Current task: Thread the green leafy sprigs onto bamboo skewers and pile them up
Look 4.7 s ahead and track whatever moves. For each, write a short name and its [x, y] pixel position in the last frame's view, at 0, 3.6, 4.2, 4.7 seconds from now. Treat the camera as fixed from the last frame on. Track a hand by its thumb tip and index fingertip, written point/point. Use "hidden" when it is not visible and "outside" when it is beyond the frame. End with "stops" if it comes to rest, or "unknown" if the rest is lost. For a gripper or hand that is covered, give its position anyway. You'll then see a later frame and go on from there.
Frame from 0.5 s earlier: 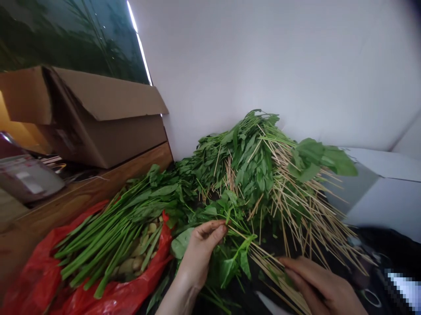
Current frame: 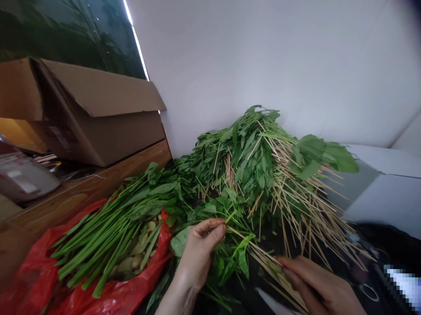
bamboo skewer with leafy sprigs: [253, 245] [279, 243] [270, 239] [269, 243]
green leafy sprig: hidden [233, 211] [240, 223] [243, 226]
left hand: [225, 227]/[223, 223] [244, 202]/[245, 200] [249, 218]/[249, 215] [251, 225]/[250, 226]
right hand: [289, 279]/[277, 266] [311, 279]/[300, 270] [301, 274]/[289, 262] [302, 271]/[287, 262]

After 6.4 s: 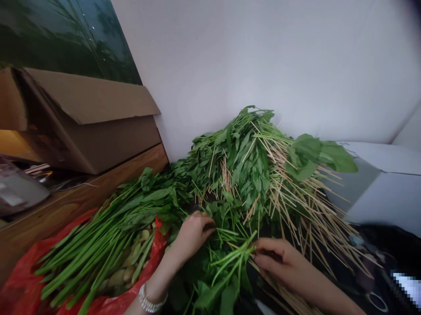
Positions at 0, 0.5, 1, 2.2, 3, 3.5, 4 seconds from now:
bamboo skewer with leafy sprigs: [245, 249] [237, 225] [237, 225] [234, 228] [231, 232] [282, 260] hidden
green leafy sprig: [214, 230] [215, 213] [218, 216] [218, 219] [222, 227] hidden hidden
green leafy sprig: hidden hidden hidden hidden hidden [219, 232] [218, 211]
left hand: [213, 229]/[217, 228] [220, 212]/[219, 210] [221, 218]/[221, 214] [220, 221]/[217, 217] [232, 240]/[234, 228] [215, 229]/[222, 227] [217, 212]/[222, 210]
right hand: [251, 259]/[250, 267] [252, 232]/[245, 240] [251, 232]/[241, 238] [247, 235]/[237, 240] [243, 237]/[238, 248] [287, 255]/[305, 283] unknown

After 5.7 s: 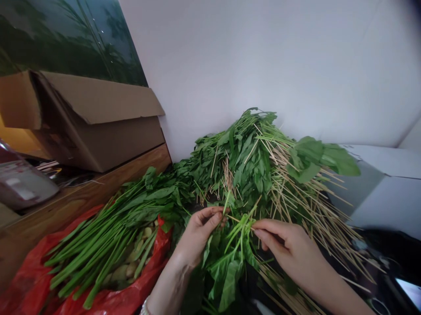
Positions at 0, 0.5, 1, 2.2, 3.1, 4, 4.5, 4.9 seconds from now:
bamboo skewer with leafy sprigs: [243, 224] [243, 224] [241, 227] hidden [239, 235] [247, 228] [242, 235] [245, 232]
green leafy sprig: hidden hidden hidden [220, 239] [205, 224] [154, 266] [225, 224] [229, 223]
left hand: [226, 214]/[226, 210] [228, 218]/[228, 216] [228, 219]/[226, 219] [217, 238]/[225, 240] [210, 223]/[211, 217] [146, 301]/[170, 273] [229, 214]/[233, 206] [236, 224]/[239, 215]

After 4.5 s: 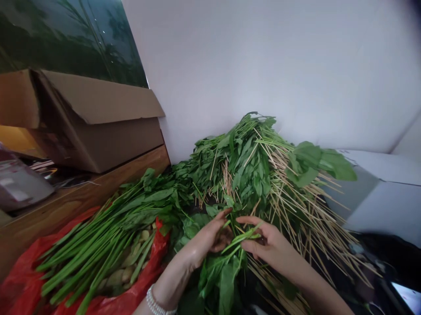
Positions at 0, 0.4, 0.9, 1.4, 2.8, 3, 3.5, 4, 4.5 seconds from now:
bamboo skewer with leafy sprigs: [242, 238] [245, 236] [241, 234] [238, 230] [236, 239] [235, 238] [230, 235] [274, 278] [274, 276]
green leafy sprig: [225, 227] [229, 226] [216, 217] [222, 222] [229, 236] hidden hidden hidden hidden
left hand: [229, 217]/[233, 209] [237, 227]/[239, 218] [221, 221]/[218, 216] [227, 226]/[223, 221] [234, 239]/[232, 235] [237, 244]/[240, 238] [237, 233]/[244, 247] [216, 226]/[221, 230] [224, 241]/[225, 241]
right hand: [241, 243]/[236, 225] [241, 234]/[240, 239] [249, 243]/[242, 246] [248, 239]/[238, 240] [241, 246]/[239, 246] [243, 244]/[241, 245] [242, 244]/[239, 260] [293, 274]/[299, 287] [290, 275]/[293, 286]

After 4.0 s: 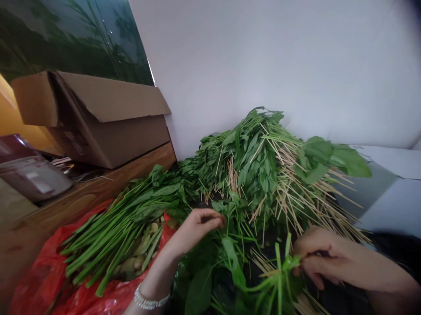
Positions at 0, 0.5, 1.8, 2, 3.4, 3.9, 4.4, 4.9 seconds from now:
bamboo skewer with leafy sprigs: [280, 271] [279, 270] [247, 226] [246, 226] [244, 233] [238, 254] [243, 241] [243, 225]
green leafy sprig: hidden [225, 233] [223, 216] [224, 216] hidden hidden hidden hidden
green leafy sprig: hidden hidden hidden hidden hidden [203, 186] [203, 181] [221, 213]
left hand: [221, 221]/[226, 224] [229, 235]/[230, 235] [227, 216]/[227, 215] [228, 217]/[227, 216] [217, 209]/[220, 211] [207, 188]/[203, 187] [205, 182]/[205, 180] [225, 211]/[225, 211]
right hand: [299, 269]/[304, 281] [296, 269]/[298, 280] [262, 235]/[260, 249] [262, 235]/[262, 252] [262, 244]/[258, 257] [266, 263]/[256, 265] [265, 249]/[259, 261] [263, 237]/[256, 247]

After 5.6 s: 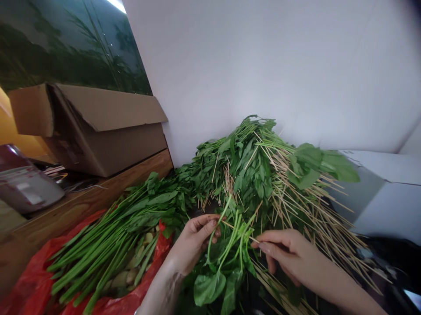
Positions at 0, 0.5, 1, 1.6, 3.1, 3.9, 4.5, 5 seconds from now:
green leafy sprig: hidden hidden hidden hidden [225, 235] [222, 221] stops
left hand: [220, 223]/[222, 218] [220, 224]/[223, 221] [220, 225]/[217, 222] [219, 226]/[216, 222] [219, 237]/[230, 237] [226, 225]/[229, 219] [226, 222]/[225, 219] [226, 224]/[225, 223]

